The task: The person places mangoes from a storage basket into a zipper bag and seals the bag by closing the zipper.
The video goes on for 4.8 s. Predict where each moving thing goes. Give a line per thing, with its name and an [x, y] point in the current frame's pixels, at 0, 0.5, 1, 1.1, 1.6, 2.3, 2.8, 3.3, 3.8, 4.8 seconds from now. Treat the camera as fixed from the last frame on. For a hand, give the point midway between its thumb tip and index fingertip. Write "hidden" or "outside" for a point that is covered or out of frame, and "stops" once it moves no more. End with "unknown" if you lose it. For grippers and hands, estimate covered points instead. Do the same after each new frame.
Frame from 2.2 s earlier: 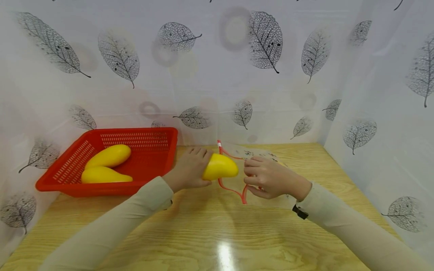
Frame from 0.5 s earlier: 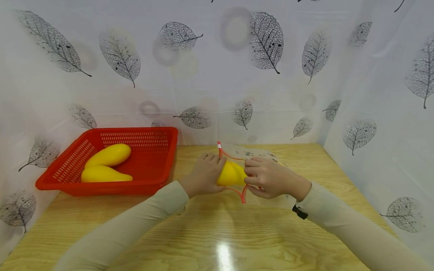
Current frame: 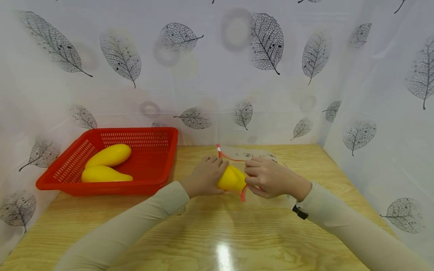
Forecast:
yellow mango: [233, 179] [232, 180] [235, 183] [236, 184] [237, 186] [239, 185] [237, 185] [239, 185] [240, 186] [247, 173]
left hand: [226, 180] [227, 182] [231, 185] [231, 186] [232, 186] [230, 188] [218, 170] [222, 159] [222, 156] [226, 138]
right hand: [250, 185] [250, 184] [250, 184] [250, 184] [251, 183] [251, 183] [252, 183] [255, 184] [255, 191] [263, 176]

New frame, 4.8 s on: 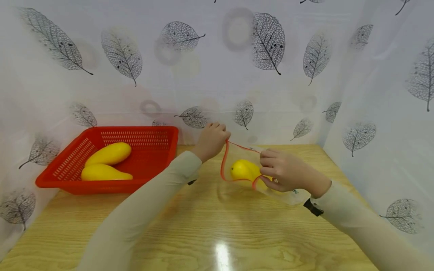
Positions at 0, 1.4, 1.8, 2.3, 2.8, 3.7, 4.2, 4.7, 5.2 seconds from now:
yellow mango: [248, 172] [249, 170] [251, 168] [259, 175] [257, 181] [251, 171] [257, 169] [255, 169] [256, 186]
clear zipper bag with red seal: [259, 174] [257, 167] [265, 163] [267, 169] [262, 175] [258, 183] stops
yellow mango: hidden [272, 185] [274, 189] [282, 191] [279, 194] [278, 180] [283, 180] [282, 179] [286, 194]
left hand: [227, 137] [229, 118] [237, 115] [236, 126] [227, 134] [225, 140] [233, 140] [227, 144] [227, 139]
right hand: [263, 176] [271, 151] [287, 135] [286, 142] [263, 162] [239, 203] [243, 202] [241, 198] [251, 182]

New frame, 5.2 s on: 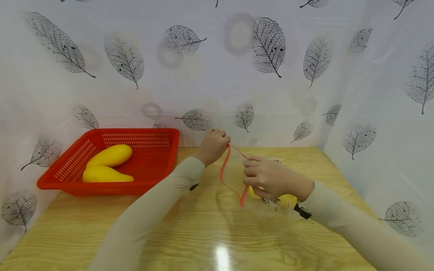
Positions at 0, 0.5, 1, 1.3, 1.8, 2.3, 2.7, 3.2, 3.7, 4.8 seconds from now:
left hand: [228, 141] [238, 135] [234, 140] [232, 135] [232, 136] [232, 139] [230, 143] [214, 150] [196, 155] [159, 142]
right hand: [252, 184] [262, 175] [268, 172] [264, 170] [263, 167] [258, 172] [253, 182] [257, 173] [261, 171] [261, 170]

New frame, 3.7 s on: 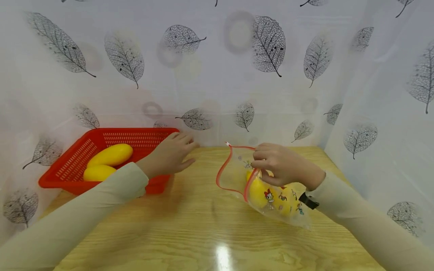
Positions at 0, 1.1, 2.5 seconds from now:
left hand: [196, 154] [159, 141] [133, 145]

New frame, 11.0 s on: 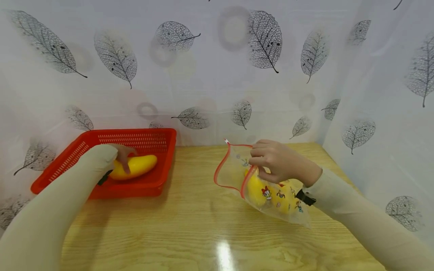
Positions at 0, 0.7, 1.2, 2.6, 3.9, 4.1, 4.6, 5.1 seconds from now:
yellow mango: [133, 167] [137, 165] [141, 163] [142, 162] [146, 160] stops
left hand: [133, 165] [136, 163] [142, 161] [139, 163] [142, 163] [142, 160] [142, 158] [144, 162]

